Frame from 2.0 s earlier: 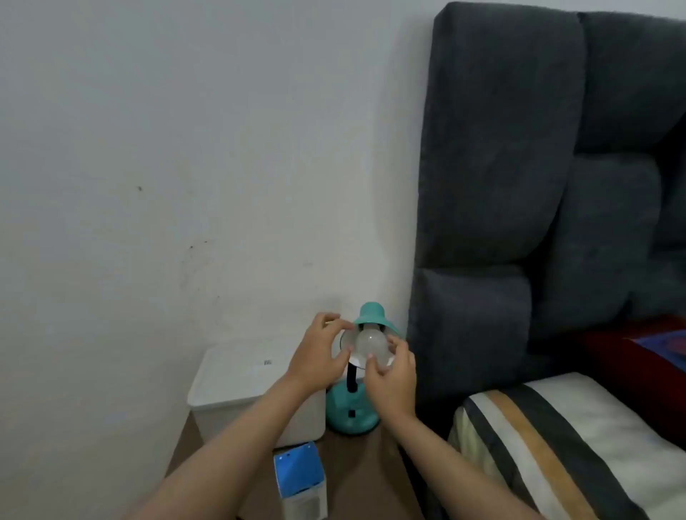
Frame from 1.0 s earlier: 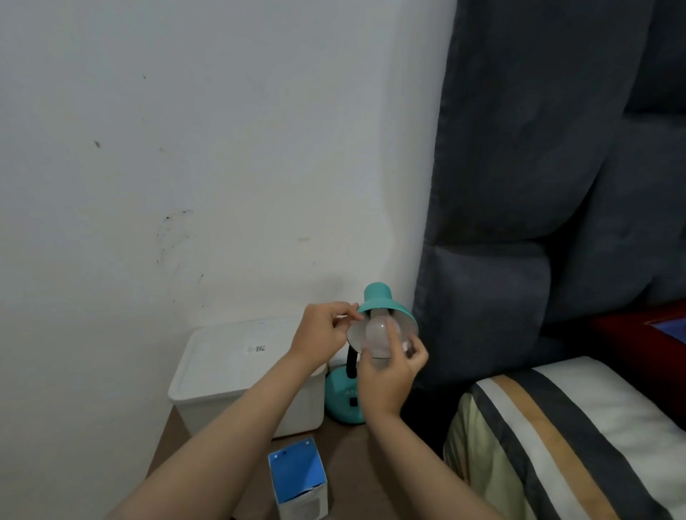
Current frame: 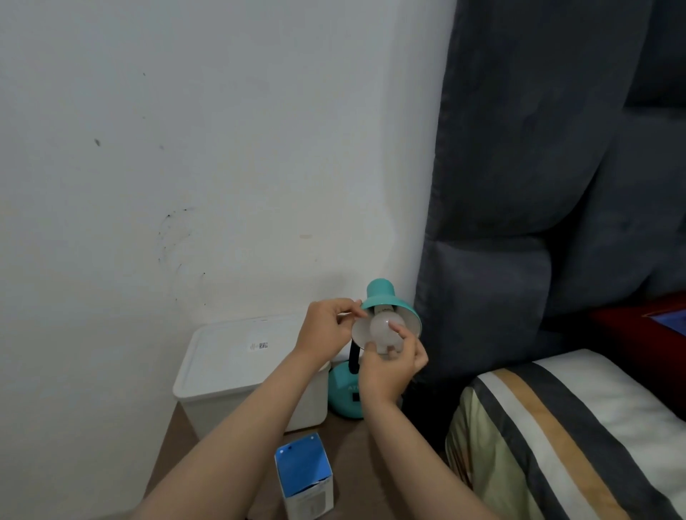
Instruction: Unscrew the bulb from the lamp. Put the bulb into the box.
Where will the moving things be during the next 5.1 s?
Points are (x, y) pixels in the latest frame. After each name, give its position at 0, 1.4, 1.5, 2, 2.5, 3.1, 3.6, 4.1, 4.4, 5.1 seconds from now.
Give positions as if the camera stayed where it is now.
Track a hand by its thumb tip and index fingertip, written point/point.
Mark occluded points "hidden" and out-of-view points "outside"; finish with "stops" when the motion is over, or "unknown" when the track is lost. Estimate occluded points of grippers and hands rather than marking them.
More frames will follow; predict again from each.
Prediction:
small white light bulb: (386, 327) (385, 328) (384, 326) (385, 326) (371, 332) (374, 332) (398, 337) (375, 431) (357, 455) (348, 451)
left hand: (351, 316)/(366, 316) (352, 319)/(367, 319) (351, 318)/(366, 318) (350, 317)/(366, 318) (349, 319)/(366, 319) (348, 320)/(366, 319) (354, 323)/(365, 320) (327, 446)/(306, 421) (312, 467)/(283, 444) (306, 463)/(278, 441)
right hand: (367, 342)/(387, 323) (377, 327)/(406, 334) (377, 325)/(402, 328) (373, 330)/(403, 326) (373, 330)/(395, 328) (370, 327)/(388, 323) (384, 343)/(398, 318) (359, 436)/(370, 411) (347, 457)/(355, 432) (346, 449)/(352, 426)

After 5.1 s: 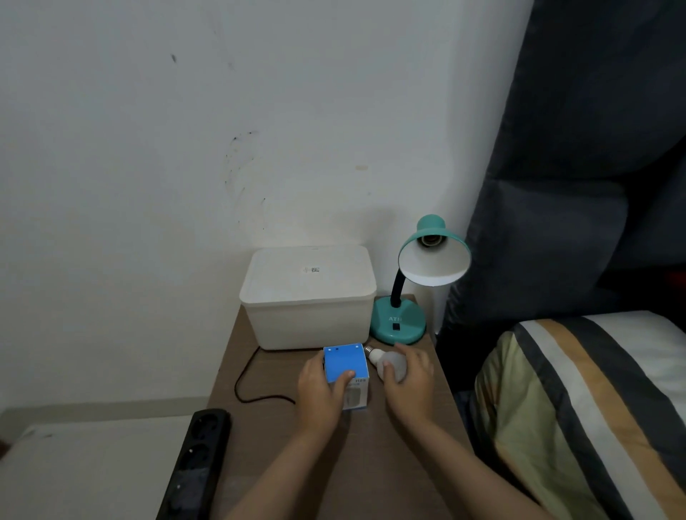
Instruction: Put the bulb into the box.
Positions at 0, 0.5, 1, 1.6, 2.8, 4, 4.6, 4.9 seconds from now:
small white light bulb: (388, 363) (397, 350) stops
larger white light bulb: hidden hidden hidden hidden (353, 352) (384, 362) (394, 391) (392, 393)
left hand: (350, 367)/(326, 348) (346, 374)/(331, 361) (340, 377)/(332, 360) (347, 367)/(331, 330) (351, 381)/(330, 335) (350, 381)/(331, 361) (350, 386)/(332, 362) (342, 378)/(330, 363)
right hand: (385, 363)/(392, 346) (366, 378)/(363, 361) (367, 379)/(362, 359) (368, 379)/(361, 347) (350, 354)/(360, 329) (360, 323)/(362, 315) (362, 374)/(365, 365) (362, 375)/(364, 369)

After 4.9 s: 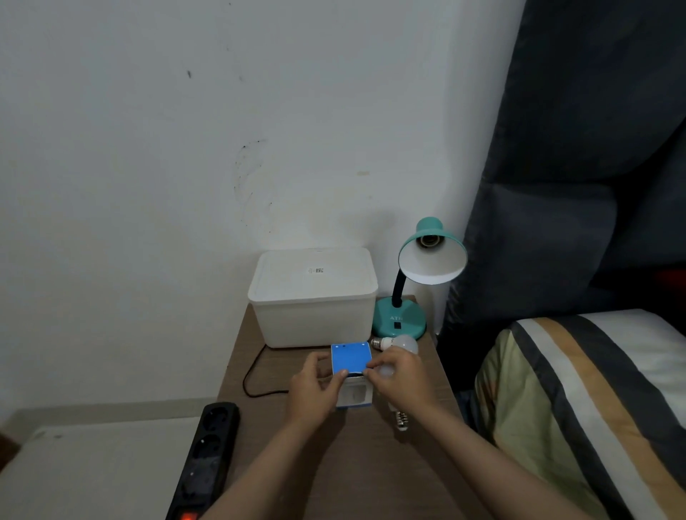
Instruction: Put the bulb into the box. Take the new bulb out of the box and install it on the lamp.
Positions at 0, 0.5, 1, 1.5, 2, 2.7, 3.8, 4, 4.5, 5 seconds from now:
larger white light bulb: (393, 386) (390, 372) (428, 305) (441, 272) (438, 262) (435, 261) (432, 259) (430, 260) (432, 258) (436, 259)
left hand: (346, 372)/(334, 358) (345, 373)/(338, 359) (366, 309)/(357, 295) (406, 255)/(415, 242) (397, 252)/(416, 242) (398, 254)/(413, 246) stops
right hand: (365, 369)/(367, 363) (377, 342)/(382, 351) (431, 299)/(441, 294) (427, 287)/(445, 260) (423, 275)/(438, 250) (418, 266)/(445, 258) (418, 266)/(440, 252) (419, 262)/(442, 267) (420, 264)/(446, 255) (422, 260)/(452, 259)

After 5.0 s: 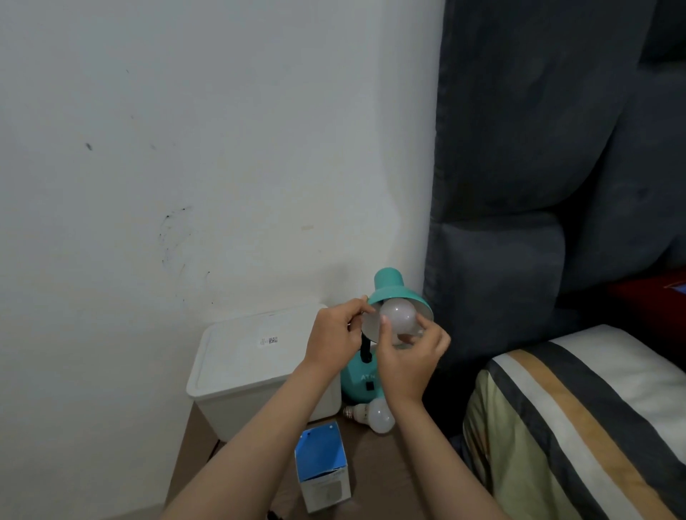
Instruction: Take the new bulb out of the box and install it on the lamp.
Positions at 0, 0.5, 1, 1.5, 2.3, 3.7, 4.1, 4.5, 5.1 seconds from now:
right hand: (382, 320)/(414, 313) (385, 319)/(412, 312) (379, 326)/(400, 309) (382, 324)/(404, 308) (381, 320)/(411, 315) (379, 323)/(406, 307) (379, 323)/(403, 308) (383, 321)/(412, 310) (385, 319)/(414, 307)

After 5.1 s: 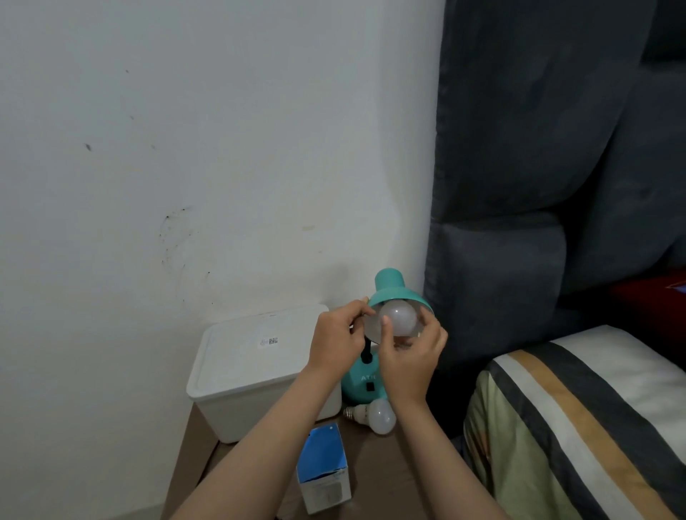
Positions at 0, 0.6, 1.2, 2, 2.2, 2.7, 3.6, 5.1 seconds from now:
right hand: (385, 320)/(414, 307) (380, 327)/(399, 312) (383, 326)/(410, 317) (383, 324)/(410, 312) (390, 320)/(413, 320) (382, 323)/(409, 310) (385, 318)/(411, 314) (383, 319)/(414, 314)

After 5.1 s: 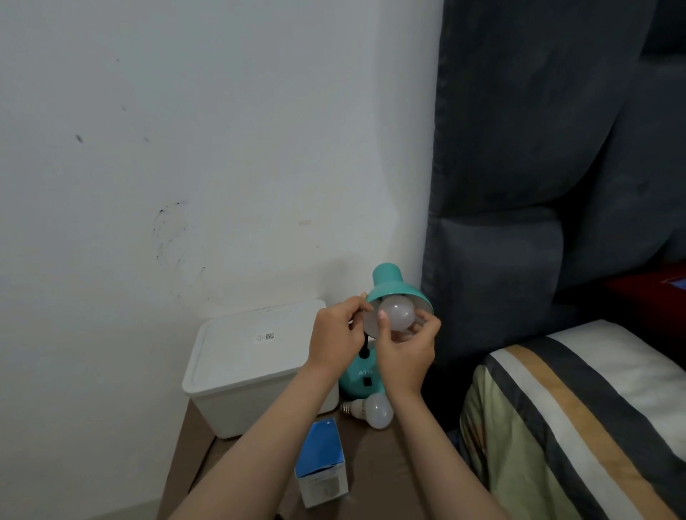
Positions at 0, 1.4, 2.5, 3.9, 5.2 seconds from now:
right hand: (381, 314)/(412, 309) (380, 330)/(411, 304) (380, 328)/(410, 303) (384, 323)/(414, 303) (378, 320)/(409, 303)

